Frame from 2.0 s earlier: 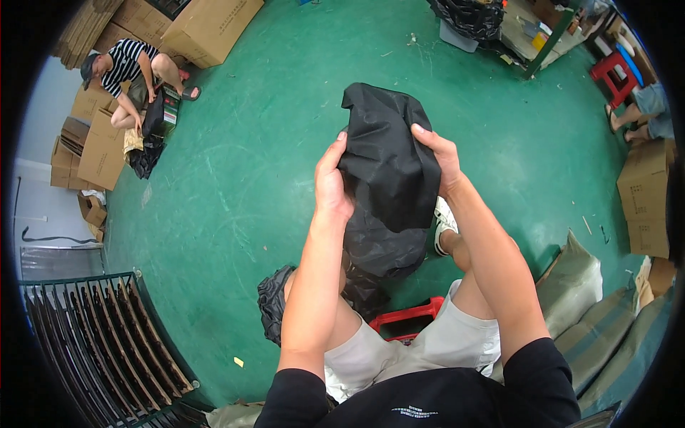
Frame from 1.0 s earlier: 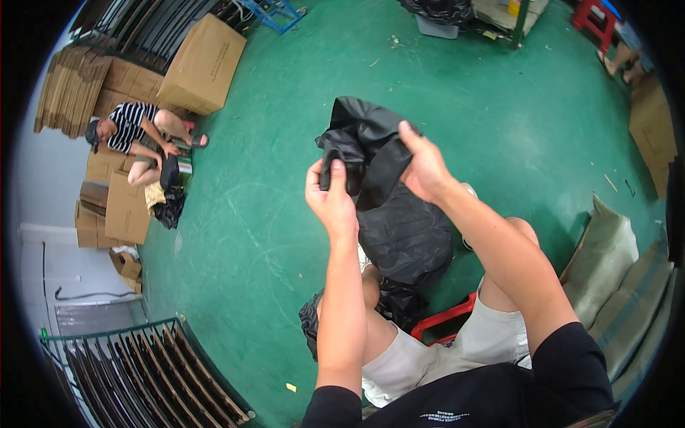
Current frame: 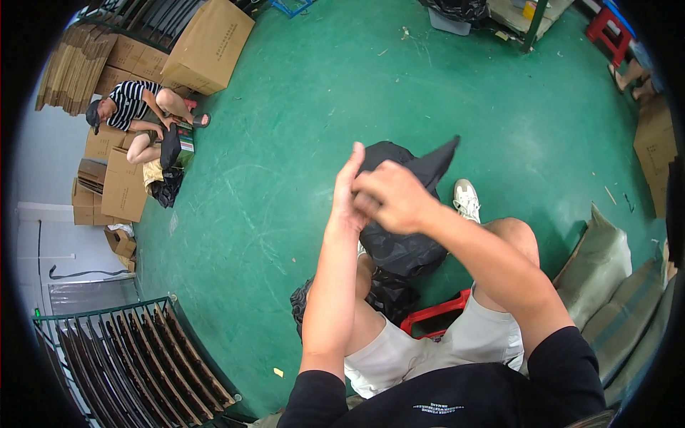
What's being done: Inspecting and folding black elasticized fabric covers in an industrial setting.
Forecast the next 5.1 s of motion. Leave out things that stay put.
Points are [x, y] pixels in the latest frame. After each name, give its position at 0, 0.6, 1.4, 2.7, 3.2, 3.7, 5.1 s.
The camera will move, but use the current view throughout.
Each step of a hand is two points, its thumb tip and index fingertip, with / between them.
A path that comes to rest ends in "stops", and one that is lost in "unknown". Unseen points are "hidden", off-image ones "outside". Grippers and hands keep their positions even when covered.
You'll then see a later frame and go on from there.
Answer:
black elasticized fabric cover: [412, 180] [343, 193] [358, 161] [373, 168] [381, 181] [368, 173] [389, 176]
left hand: [363, 150]/[382, 169] [301, 176]/[311, 159] [286, 160]/[306, 149] [310, 160]/[322, 156] [321, 152]/[339, 149] [304, 149]/[325, 150] [347, 168]/[356, 173]
right hand: [363, 206]/[362, 191] [385, 144]/[387, 154] [415, 126]/[405, 115] [413, 137]/[394, 126] [434, 159]/[410, 134] [410, 149]/[403, 133] [439, 124]/[418, 118]

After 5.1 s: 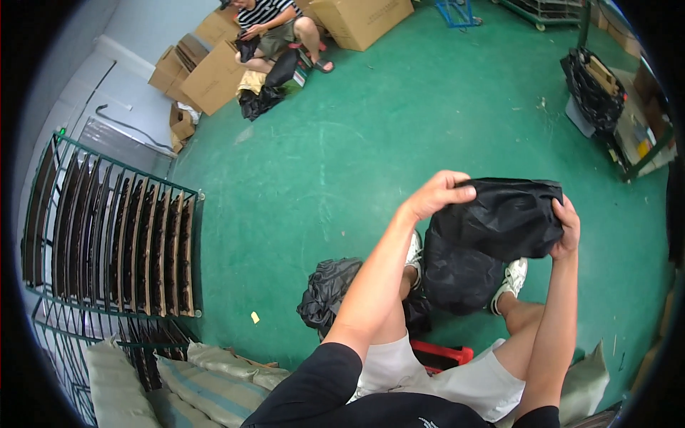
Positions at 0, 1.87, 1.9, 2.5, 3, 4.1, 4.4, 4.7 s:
black elasticized fabric cover: [499, 216] [505, 196] [502, 199] [504, 198] [510, 207] [472, 185] [495, 199] [490, 216]
left hand: [475, 190]/[475, 198] [449, 173]/[467, 157] [451, 175]/[466, 159] [463, 183]/[485, 164] [459, 186]/[475, 167] [423, 167]/[421, 141] [434, 170]/[429, 157] [435, 164]/[445, 165]
right hand: [554, 202]/[540, 187] [575, 189]/[557, 178] [575, 190]/[556, 178] [555, 197]/[545, 175] [571, 187]/[559, 177] [543, 185]/[512, 187] [557, 186]/[535, 181] [553, 183]/[526, 187]

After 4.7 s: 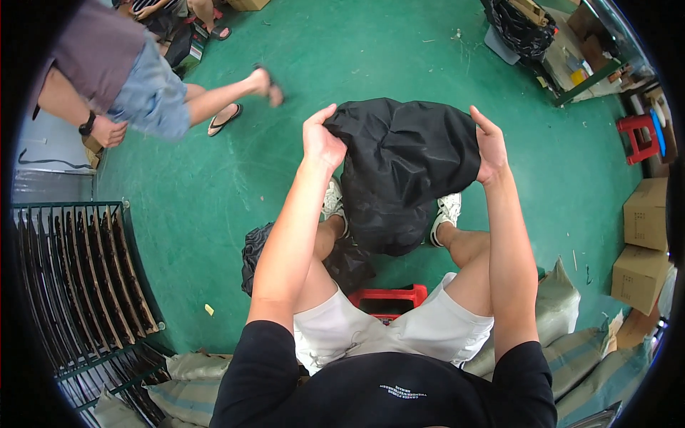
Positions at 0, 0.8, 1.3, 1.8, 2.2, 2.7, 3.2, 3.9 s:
black elasticized fabric cover: [407, 150] [416, 135] [398, 135] [389, 175] [393, 173] [387, 180] [387, 182] [393, 186]
left hand: [335, 105]/[347, 104] [368, 114]/[344, 101] [361, 150]/[347, 121] [356, 197]/[348, 180] [369, 197]/[366, 199] [353, 215]/[349, 222] [347, 215]/[347, 221] [392, 137]/[377, 121]
right hand: [475, 107]/[444, 114] [463, 103]/[440, 104] [438, 140]/[437, 139] [425, 192]/[435, 196] [426, 199]/[429, 199] [423, 212]/[425, 223] [425, 216]/[423, 228] [428, 223]/[428, 232]

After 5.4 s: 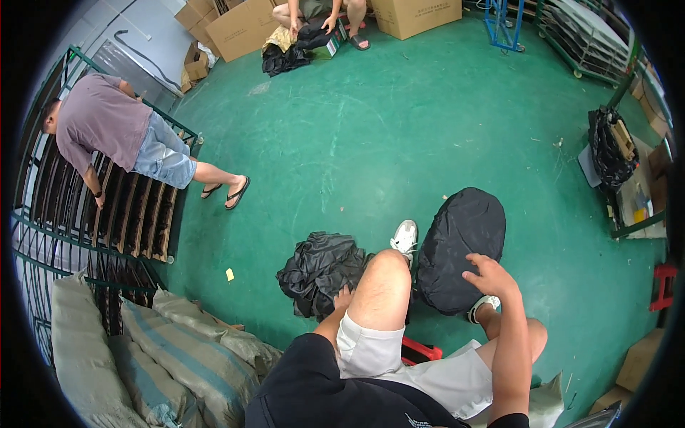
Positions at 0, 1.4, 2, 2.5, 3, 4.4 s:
black elasticized fabric cover: hidden [519, 214] [516, 246] [532, 242] [539, 240] [508, 229]
left hand: [359, 293]/[355, 285] [497, 181]/[515, 187] [499, 192]/[496, 198] [497, 211]/[510, 179] [509, 218]/[502, 206] [498, 195]/[518, 207]
right hand: [466, 274]/[470, 255] [528, 226]/[531, 223] [551, 246]/[545, 223] [573, 250]/[567, 226] [561, 250]/[555, 223] [544, 229]/[559, 218]

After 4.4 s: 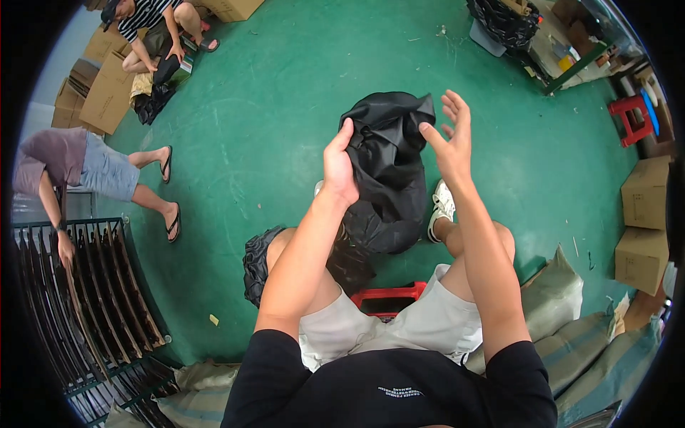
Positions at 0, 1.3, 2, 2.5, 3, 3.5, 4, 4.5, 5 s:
black elasticized fabric cover: [385, 144] [393, 143] [411, 164] [412, 150] [390, 151] [374, 113] [394, 142] [411, 122] [401, 125]
left hand: [350, 118]/[384, 115] [358, 115]/[367, 118] [352, 119]/[346, 109] [344, 119]/[365, 109] [293, 139]/[322, 95] [290, 119]/[307, 96] [294, 118]/[308, 105] [327, 118]/[336, 107] [338, 118]/[349, 115]
right hand: [430, 121]/[444, 99] [437, 114]/[434, 117] [451, 130]/[423, 118] [482, 130]/[452, 113] [477, 135]/[447, 115] [500, 102]/[455, 77] [483, 107]/[430, 106] [496, 112]/[455, 89] [464, 91]/[438, 83]

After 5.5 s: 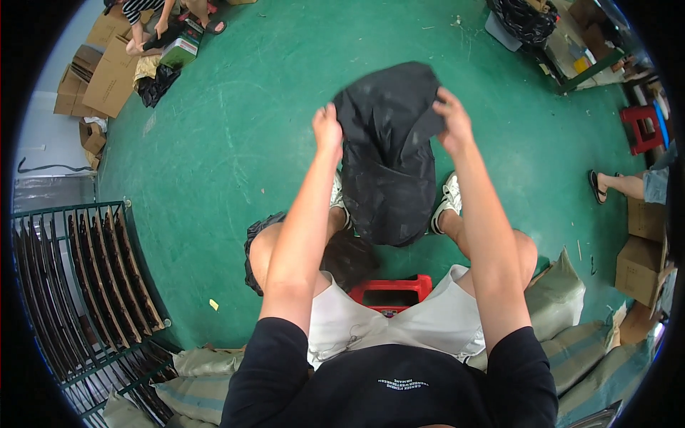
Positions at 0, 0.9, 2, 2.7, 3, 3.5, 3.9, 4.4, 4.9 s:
black elasticized fabric cover: [387, 126] [382, 167] stops
black elasticized fabric cover: hidden hidden hidden hidden hidden hidden hidden [235, 284] [357, 117]
left hand: [330, 104]/[337, 115] [347, 185]/[344, 196] [347, 205]/[340, 206] [293, 200]/[288, 187] [279, 244]/[278, 244] [291, 262]/[294, 257] [285, 271]/[291, 262] [180, 294]/[187, 286] [409, 175]/[412, 177]
right hand: [435, 104]/[437, 89] [426, 184]/[427, 194] [431, 197]/[440, 196] [410, 206]/[410, 190] [405, 209]/[409, 193] [388, 209]/[389, 191] [385, 211]/[385, 193] [383, 204]/[379, 182] [378, 180]/[373, 133]

